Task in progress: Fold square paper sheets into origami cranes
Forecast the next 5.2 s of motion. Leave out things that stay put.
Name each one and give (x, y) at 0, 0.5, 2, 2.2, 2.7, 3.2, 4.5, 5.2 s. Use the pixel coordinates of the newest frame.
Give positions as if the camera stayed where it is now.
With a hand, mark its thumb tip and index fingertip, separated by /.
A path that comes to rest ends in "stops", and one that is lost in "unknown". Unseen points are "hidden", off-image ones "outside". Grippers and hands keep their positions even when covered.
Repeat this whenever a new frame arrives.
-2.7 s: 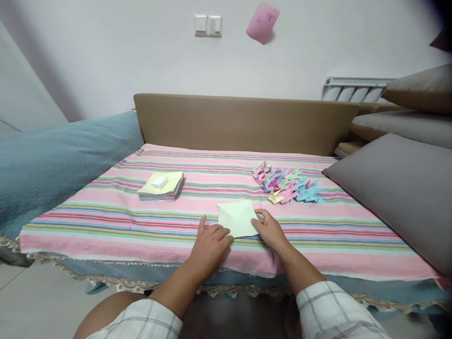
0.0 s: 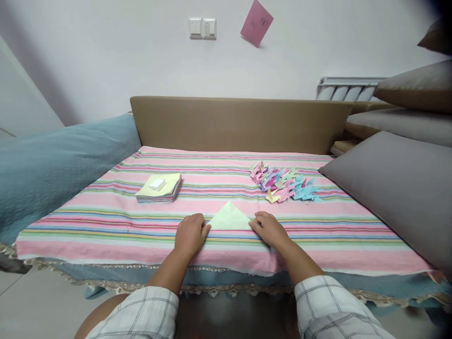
light green origami paper: (230, 218) (237, 222) (232, 220) (230, 221) (231, 220) (230, 226) (226, 227) (226, 222)
left hand: (208, 225)/(205, 225) (238, 252)/(239, 232) (231, 249)/(228, 225) (218, 243)/(217, 228) (213, 231)/(214, 219) (213, 237)/(215, 232) (213, 218)/(209, 225) (215, 225)/(212, 212)
right hand: (251, 222)/(253, 228) (251, 222)/(256, 227) (246, 231)/(239, 230) (256, 229)/(249, 231) (250, 228)/(250, 221) (258, 232)/(248, 232) (233, 234)/(229, 225) (233, 230)/(229, 221)

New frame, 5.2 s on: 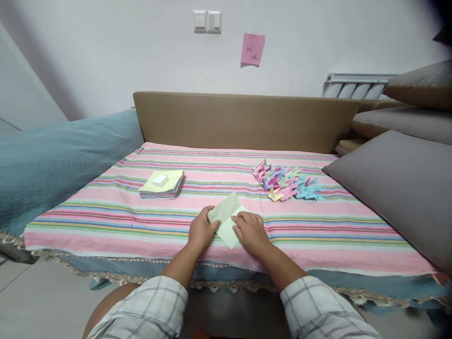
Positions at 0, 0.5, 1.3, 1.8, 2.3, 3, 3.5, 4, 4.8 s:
light green origami paper: (227, 219) (231, 219) (237, 222) (238, 222) (233, 226) (232, 219) (234, 217) (233, 223) (232, 224)
left hand: (217, 222)/(214, 208) (221, 226)/(222, 212) (220, 232)/(228, 231) (224, 233)/(229, 231) (218, 235)/(229, 230) (226, 231)/(224, 221) (222, 228)/(224, 218) (222, 228)/(222, 226) (222, 229)/(222, 223)
right hand: (235, 227)/(231, 218) (236, 223)/(231, 217) (244, 224)/(241, 223) (243, 225)/(240, 225) (238, 226)/(235, 225) (232, 231)/(229, 224) (231, 234)/(225, 227) (245, 218)/(245, 208) (255, 209)/(235, 213)

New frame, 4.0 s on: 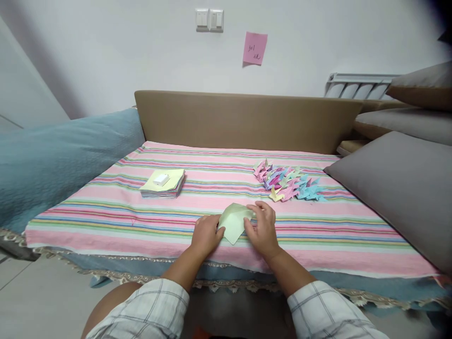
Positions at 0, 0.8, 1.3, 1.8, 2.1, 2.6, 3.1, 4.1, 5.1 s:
left hand: (223, 228)/(223, 226) (222, 228)/(223, 223) (223, 228)/(223, 223) (223, 228)/(226, 219) (223, 229)/(226, 216) (221, 229)/(228, 218) (222, 230)/(233, 218) (231, 239)/(235, 225) (241, 245)/(235, 228)
right hand: (246, 218)/(245, 208) (256, 209)/(235, 212) (254, 208)/(233, 209) (251, 207)/(233, 210) (249, 208)/(235, 215) (240, 221)/(234, 216) (240, 226)/(234, 222) (240, 226)/(237, 226) (239, 224)/(232, 216)

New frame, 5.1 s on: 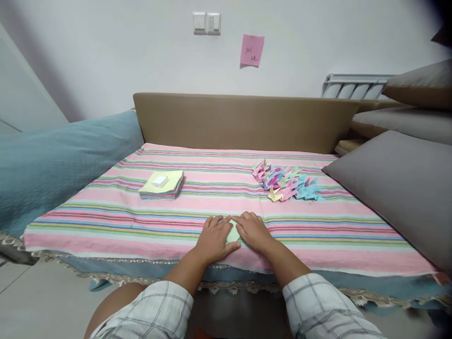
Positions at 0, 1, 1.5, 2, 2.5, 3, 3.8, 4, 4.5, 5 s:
left hand: (240, 245)/(234, 229) (238, 250)/(235, 227) (224, 240)/(226, 229) (225, 239)/(228, 227) (226, 238)/(229, 226) (226, 239)/(228, 225) (223, 234)/(222, 212) (225, 234)/(223, 213) (226, 232)/(225, 216) (228, 231)/(226, 217)
right hand: (238, 225)/(231, 217) (248, 232)/(236, 230) (244, 238)/(235, 231) (240, 241)/(234, 233) (238, 242)/(233, 233) (240, 244)/(234, 230) (240, 230)/(235, 226) (240, 229)/(235, 226) (239, 228)/(239, 228) (238, 235)/(233, 231)

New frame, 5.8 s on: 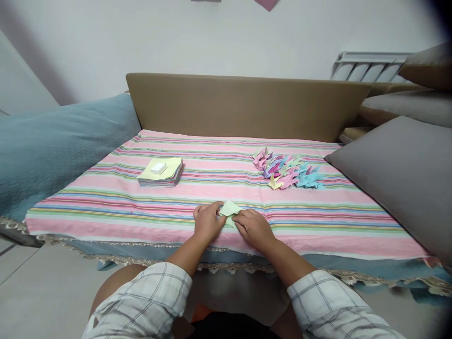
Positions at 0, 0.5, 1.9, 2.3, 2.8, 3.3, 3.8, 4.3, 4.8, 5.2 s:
light green origami paper: (230, 212) (229, 212) (230, 212) (229, 211) (231, 212) (231, 210) (231, 209) (231, 208) (232, 203) (231, 202)
left hand: (224, 216)/(224, 205) (223, 216)/(224, 206) (224, 216)/(224, 205) (224, 216)/(223, 205) (223, 215)/(223, 205) (224, 215)/(223, 205) (224, 215)/(223, 205) (222, 216)/(221, 204) (222, 216)/(221, 205) (223, 217)/(219, 213)
right hand: (235, 223)/(231, 221) (235, 223)/(231, 221) (231, 232)/(231, 215) (232, 231)/(230, 221) (233, 230)/(235, 226) (232, 228)/(234, 228) (234, 224)/(234, 229) (235, 225)/(234, 226) (232, 219)/(229, 210) (231, 218)/(229, 211)

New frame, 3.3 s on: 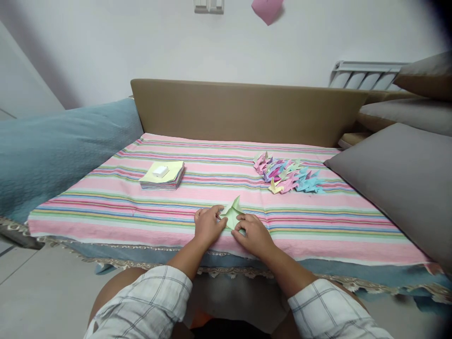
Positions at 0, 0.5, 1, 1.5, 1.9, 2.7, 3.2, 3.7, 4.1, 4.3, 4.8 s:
left hand: (225, 218)/(224, 208) (225, 219)/(224, 208) (223, 219)/(222, 207) (224, 220)/(223, 208) (224, 220)/(220, 216) (224, 221)/(226, 215) (224, 220)/(225, 214) (224, 221)/(225, 215) (228, 222)/(234, 218) stops
right hand: (233, 232)/(235, 232) (235, 227)/(235, 232) (236, 228)/(235, 229) (233, 222)/(230, 214) (232, 222)/(230, 215) (234, 229)/(232, 227) (245, 213)/(239, 208) (241, 218)/(235, 218) (241, 222)/(236, 219) (241, 228)/(236, 224) (241, 238)/(235, 231)

